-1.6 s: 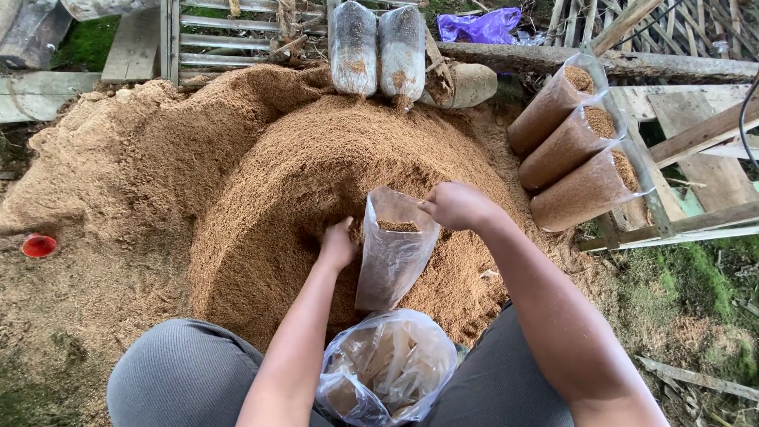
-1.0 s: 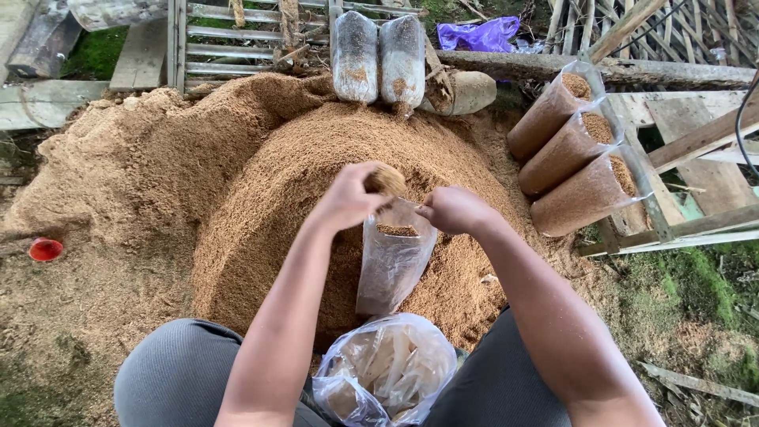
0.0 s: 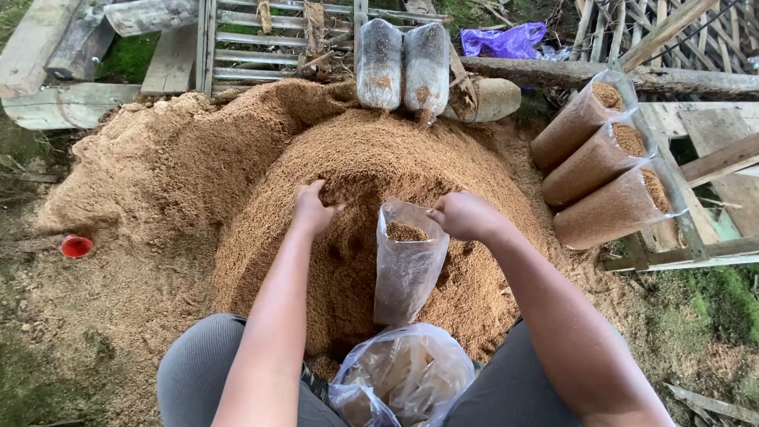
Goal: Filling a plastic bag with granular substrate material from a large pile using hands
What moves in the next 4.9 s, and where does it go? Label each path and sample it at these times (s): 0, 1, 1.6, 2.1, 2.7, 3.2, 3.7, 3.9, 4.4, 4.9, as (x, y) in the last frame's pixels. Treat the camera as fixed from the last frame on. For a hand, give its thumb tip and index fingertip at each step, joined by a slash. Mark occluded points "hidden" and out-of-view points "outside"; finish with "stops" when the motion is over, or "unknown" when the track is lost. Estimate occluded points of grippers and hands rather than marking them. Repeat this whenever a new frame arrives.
clear plastic bag of sawdust: (408, 263) (407, 266) (416, 263) (416, 263) (412, 268) (416, 272) (415, 268) (418, 265) (426, 256) (424, 257)
left hand: (345, 209)/(331, 187) (391, 210)/(400, 191) (386, 196)/(389, 182) (371, 220)/(381, 213) (411, 208)/(417, 196) (430, 213)/(436, 207) (397, 216)/(399, 198) (394, 214)/(397, 197) (382, 209)/(378, 193) (370, 219)/(374, 209)
right hand: (434, 219)/(445, 234) (432, 223)/(442, 237) (448, 223)/(454, 237) (449, 224)/(459, 238) (434, 224)/(446, 237) (441, 228)/(447, 237) (442, 237)/(452, 234) (452, 234)/(467, 244) (455, 213)/(471, 234) (452, 212)/(469, 233)

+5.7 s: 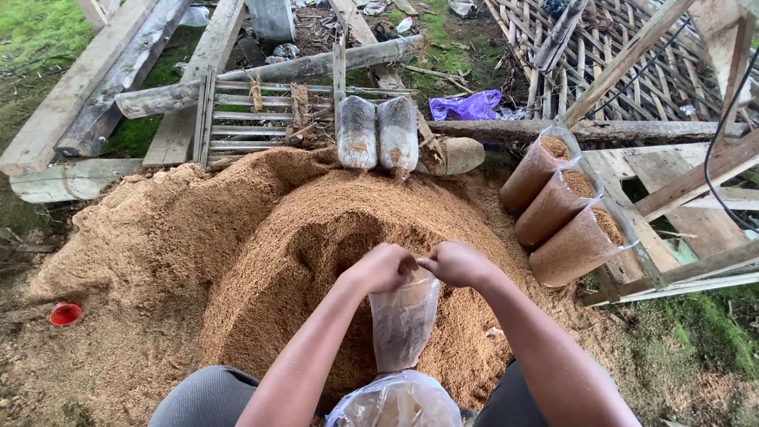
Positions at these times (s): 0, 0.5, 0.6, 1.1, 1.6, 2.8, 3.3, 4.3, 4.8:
left hand: (402, 280)/(414, 272) (361, 275)/(352, 261) (360, 290)/(350, 270) (357, 268)/(355, 259) (407, 261)/(419, 247) (351, 292)/(345, 271) (367, 241)/(364, 227) (356, 281)/(336, 260) (351, 281)/(343, 268)

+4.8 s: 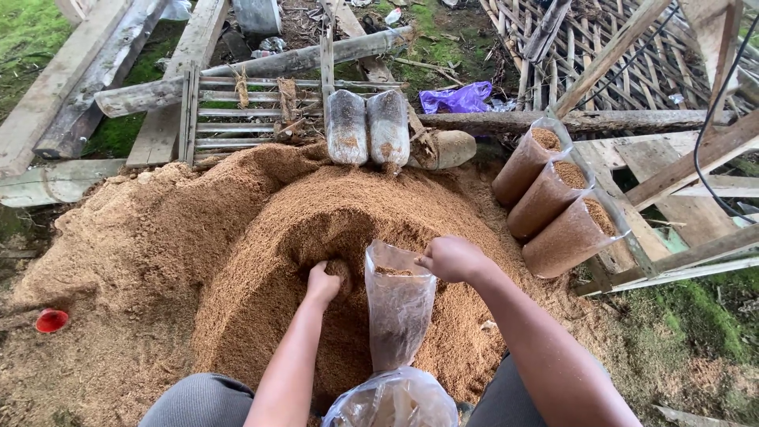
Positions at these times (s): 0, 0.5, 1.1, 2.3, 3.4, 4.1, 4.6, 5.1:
left hand: (344, 277)/(336, 264) (370, 227)/(369, 210) (398, 274)/(411, 269) (355, 279)/(343, 264) (409, 263)/(411, 259) (363, 282)/(348, 263) (360, 259)/(353, 251) (408, 266)/(416, 251)

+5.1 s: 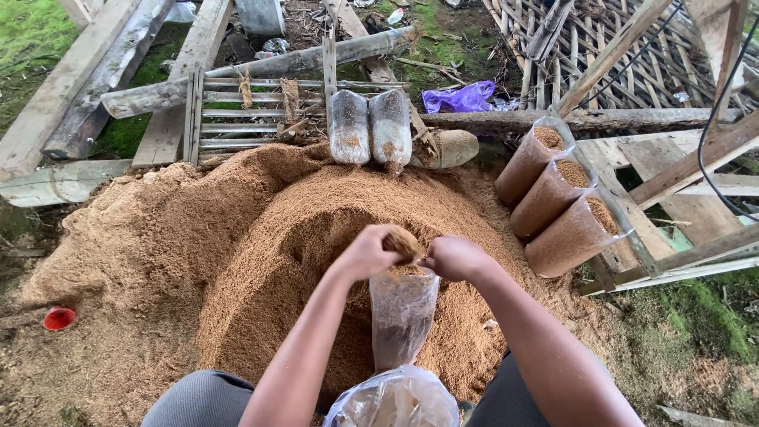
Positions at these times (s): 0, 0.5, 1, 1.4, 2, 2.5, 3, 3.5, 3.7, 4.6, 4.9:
left hand: (410, 265)/(417, 250) (415, 257)/(414, 258) (368, 279)/(357, 261) (355, 283)/(353, 267) (385, 229)/(387, 215) (408, 252)/(418, 245) (363, 276)/(344, 258) (349, 283)/(349, 268) (362, 254)/(361, 245) (392, 232)/(390, 230) (367, 276)/(343, 252)

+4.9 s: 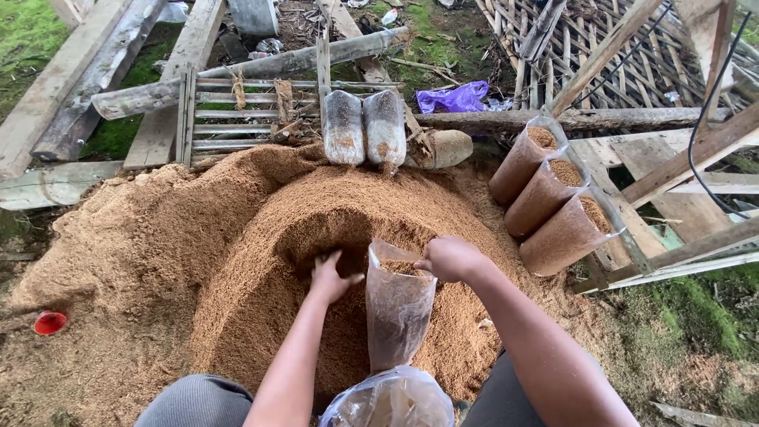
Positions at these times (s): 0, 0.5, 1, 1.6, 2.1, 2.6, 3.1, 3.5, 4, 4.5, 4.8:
clear plastic bag of sawdust: (398, 304) (399, 304) (399, 310) (398, 311) (398, 306) (397, 306) (395, 320) (380, 332) (362, 330) (357, 319) (354, 317)
left hand: (363, 277)/(338, 253) (352, 282)/(349, 272) (396, 253)/(397, 232) (399, 238)/(398, 240) (363, 288)/(346, 269) (365, 244)/(363, 234) (395, 301)/(411, 288) (344, 311)/(336, 308) (334, 294)/(336, 300) (330, 281)/(322, 285) (323, 277)/(318, 283)
right hand: (421, 271)/(430, 275) (420, 271)/(433, 278) (418, 271)/(431, 277) (422, 273)/(433, 277) (419, 272)/(429, 276) (418, 273)/(429, 279) (417, 275)/(433, 287) (408, 299)/(411, 312) (406, 288)/(407, 304) (423, 291)/(431, 282) (422, 309)/(425, 298)

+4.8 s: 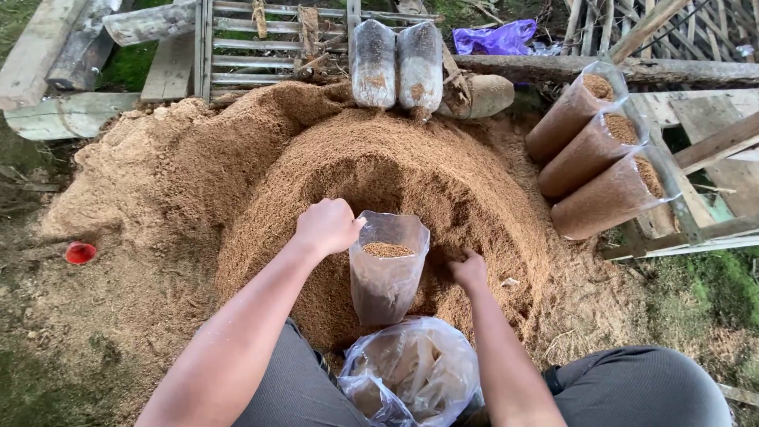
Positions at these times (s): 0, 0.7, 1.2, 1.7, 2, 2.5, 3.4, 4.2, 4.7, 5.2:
clear plastic bag of sawdust: (387, 269) (388, 284) (390, 276) (389, 275) (389, 275) (388, 282) (391, 277) (391, 277) (386, 288) (384, 281)
left hand: (357, 226)/(350, 232) (372, 233)/(362, 244) (366, 231)/(358, 241) (365, 233)/(359, 238) (365, 232)/(358, 240) (372, 236)/(362, 247) (369, 233)/(362, 242) (368, 233)/(362, 242) (374, 239)/(367, 246) (366, 232)/(357, 238)
right hand: (447, 266)/(450, 256) (393, 266)/(379, 247) (410, 215)/(402, 217) (418, 265)/(425, 257) (419, 260)/(432, 244) (397, 258)/(392, 237) (418, 265)/(415, 256) (424, 231)/(428, 213) (386, 260)/(376, 253) (388, 266)/(382, 258)

